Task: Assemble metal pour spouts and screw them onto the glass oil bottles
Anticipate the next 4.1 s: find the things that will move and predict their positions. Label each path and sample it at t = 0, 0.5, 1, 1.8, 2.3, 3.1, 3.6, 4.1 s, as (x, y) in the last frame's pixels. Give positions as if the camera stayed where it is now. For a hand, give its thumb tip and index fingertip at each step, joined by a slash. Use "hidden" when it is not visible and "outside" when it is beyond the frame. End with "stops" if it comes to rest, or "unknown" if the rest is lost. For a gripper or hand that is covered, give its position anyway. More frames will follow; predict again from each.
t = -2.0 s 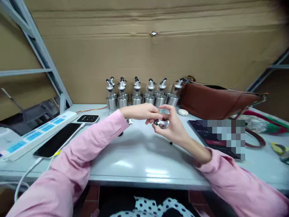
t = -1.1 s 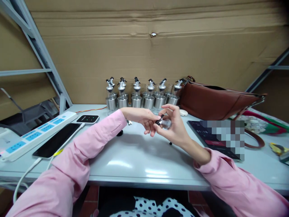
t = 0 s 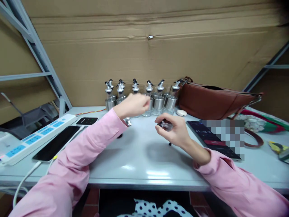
metal pour spout with black lever: (166, 125) (168, 124) (169, 121) (180, 107) (170, 102) (158, 103) (157, 104) (155, 102)
glass oil bottle with steel sleeve: hidden hidden hidden (150, 92) (148, 128) (153, 131) (152, 131) (152, 127)
left hand: (149, 107)/(148, 109) (141, 86)/(145, 86) (144, 85)/(143, 84) (146, 48)/(150, 57) (156, 101)/(152, 107) (161, 122)/(152, 94) (162, 123)/(155, 102) (159, 119)/(152, 101)
right hand: (157, 125)/(157, 125) (162, 124)/(163, 128) (163, 120)/(164, 123) (179, 106)/(179, 101) (175, 99)/(179, 90) (165, 100)/(160, 89) (165, 101)/(157, 91) (160, 105)/(155, 89)

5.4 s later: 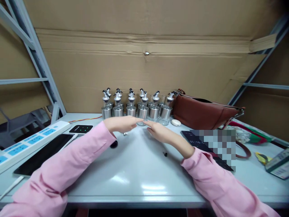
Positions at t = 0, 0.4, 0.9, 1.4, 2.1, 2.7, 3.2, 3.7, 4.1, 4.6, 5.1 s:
round black spout stopper: (114, 144) (114, 144) (138, 135) (141, 136) stops
silver metal spout body: (125, 133) (125, 133) (132, 130) (138, 128) (144, 125) (149, 137) (148, 141) (147, 141) (149, 138) (146, 134) (146, 132)
small black spout cap: (165, 154) (165, 154) (165, 154) (165, 154) (165, 154) (165, 154) hidden hidden hidden (149, 128) hidden
right hand: (148, 129)/(142, 123) (151, 124)/(146, 122) (151, 125)/(146, 123) (151, 125)/(147, 125) (147, 124)/(151, 131) (149, 132)/(155, 138) (161, 155)/(160, 153) (156, 153)/(156, 152) (155, 147)/(154, 148) (150, 129)/(148, 129) (151, 122)/(148, 124)

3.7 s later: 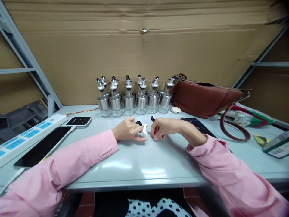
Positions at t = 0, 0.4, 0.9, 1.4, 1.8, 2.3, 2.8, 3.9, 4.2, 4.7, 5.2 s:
silver metal spout body: (144, 129) (145, 125) (143, 122) (142, 120) (142, 119) (144, 123) (142, 122) (144, 123) (152, 112) (148, 117) (147, 118)
left hand: (147, 141)/(136, 133) (147, 136)/(139, 129) (144, 130)/(140, 125) (145, 129)/(138, 125) (144, 130)/(139, 124) (145, 134)/(140, 126) (145, 133)/(139, 125) (145, 132)/(139, 124) (142, 125)/(138, 118) (141, 121)/(141, 119) (142, 122)/(137, 121)
right hand: (155, 140)/(154, 139) (154, 134)/(153, 135) (148, 116)/(146, 117) (149, 110)/(146, 112) (148, 111)/(146, 111) (147, 112)/(153, 116) (148, 109)/(144, 116) (144, 116)/(144, 121) (150, 106)/(151, 112) (148, 110)/(148, 115) (144, 113)/(145, 117)

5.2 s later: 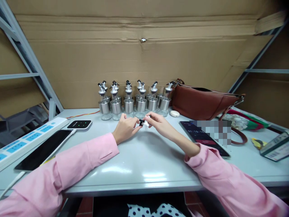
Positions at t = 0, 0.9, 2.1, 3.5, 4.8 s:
round black spout stopper: (141, 122) (143, 123) (142, 131) (141, 125) (139, 126)
silver metal spout body: (147, 122) (147, 118) (144, 127) (142, 121) (140, 122)
left hand: (142, 126)/(137, 124) (141, 125)/(137, 128) (140, 133)/(144, 126) (138, 128)/(138, 126) (138, 130)/(136, 129)
right hand: (144, 117)/(145, 121) (149, 112)/(150, 115) (143, 121)/(144, 124) (145, 118)/(143, 119) (144, 129)/(138, 122)

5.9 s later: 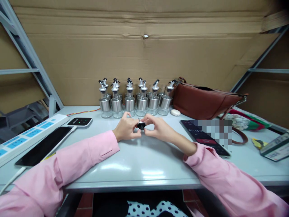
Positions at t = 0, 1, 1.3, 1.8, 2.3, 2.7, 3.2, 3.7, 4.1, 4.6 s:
silver metal spout body: (141, 123) (143, 117) (141, 118) (142, 120) (142, 121) (143, 121) (144, 123) stops
black plastic spout lever: hidden (154, 122) (154, 122) (154, 122) (153, 120) (152, 120) (145, 117) stops
left hand: (140, 131)/(136, 130) (142, 127)/(138, 123) (143, 126)/(138, 122) (142, 128)/(138, 125) (142, 129)/(140, 125) (142, 129)/(140, 125) (143, 131)/(142, 126) stops
right hand: (146, 130)/(142, 125) (147, 126)/(147, 119) (145, 126)/(145, 120) (158, 123)/(152, 122) (157, 126)/(153, 127) (154, 128)/(153, 130) (147, 117)/(147, 117) stops

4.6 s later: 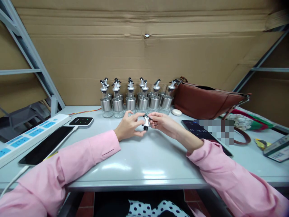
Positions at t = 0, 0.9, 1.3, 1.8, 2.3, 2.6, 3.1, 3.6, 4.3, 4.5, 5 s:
silver metal spout body: (146, 122) (144, 120) (144, 120) (144, 120) (143, 119) (144, 120) (148, 124) (154, 65) hidden hidden hidden
black plastic spout lever: (146, 116) (143, 115) (142, 115) (142, 115) (142, 115) (143, 115) (146, 121) (153, 63) hidden hidden hidden
glass oil bottle with steel sleeve: (151, 96) (151, 96) (151, 96) (151, 96) (151, 96) (151, 96) (151, 96) (151, 96) (153, 81) (153, 76) (156, 59)
left hand: (144, 130)/(143, 124) (143, 129)/(141, 124) (144, 130)/(142, 124) (144, 128)/(141, 123) (143, 127)/(141, 122) (144, 129)/(142, 123) (145, 132)/(145, 126) (139, 126)/(146, 119) (138, 126)/(145, 121) (138, 126)/(145, 121) (139, 122)/(140, 117)
right hand: (149, 118)/(149, 117) (142, 127)/(147, 121) (143, 127)/(148, 121) (142, 125)/(148, 121) (143, 123)/(148, 122) (142, 125)/(143, 116) (145, 131)/(143, 125) (149, 75)/(149, 74) (151, 88)/(155, 84) (152, 89)/(156, 86) (161, 41)/(166, 43)

